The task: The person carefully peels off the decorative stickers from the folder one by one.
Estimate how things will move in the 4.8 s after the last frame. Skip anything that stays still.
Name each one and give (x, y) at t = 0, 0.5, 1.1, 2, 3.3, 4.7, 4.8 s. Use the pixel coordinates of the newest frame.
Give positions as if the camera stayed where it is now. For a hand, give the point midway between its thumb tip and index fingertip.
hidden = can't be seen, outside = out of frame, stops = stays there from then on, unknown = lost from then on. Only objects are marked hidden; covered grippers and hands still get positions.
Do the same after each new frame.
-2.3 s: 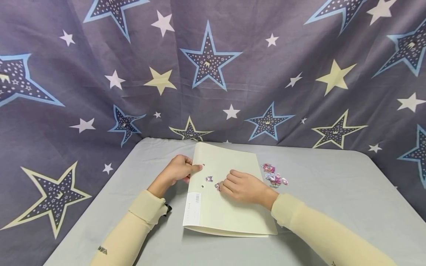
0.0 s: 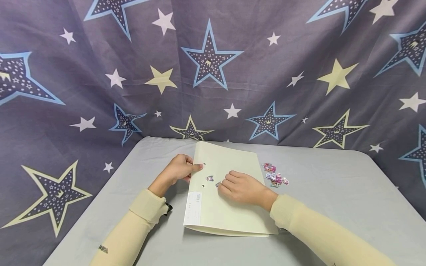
small pinkish cartoon sticker: (218, 185) (218, 183) (225, 179) hidden hidden hidden hidden
right hand: (217, 185) (217, 181) (225, 174) (256, 165) (267, 169) (264, 166) (262, 165)

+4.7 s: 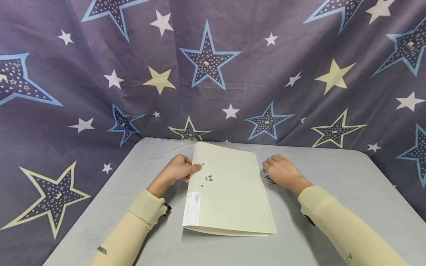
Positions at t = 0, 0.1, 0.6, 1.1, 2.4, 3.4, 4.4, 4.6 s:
right hand: (263, 166) (261, 165) (246, 166) (231, 168) (209, 176) stops

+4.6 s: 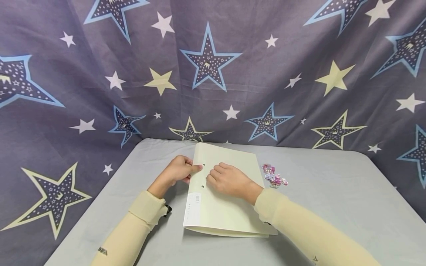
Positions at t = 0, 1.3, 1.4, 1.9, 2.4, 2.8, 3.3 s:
small purple cartoon sticker: hidden (210, 175) (212, 175) (229, 166) (247, 161) (253, 166) hidden
right hand: (207, 177) (211, 172) (213, 171) (229, 165) (247, 162) (256, 163) (262, 163)

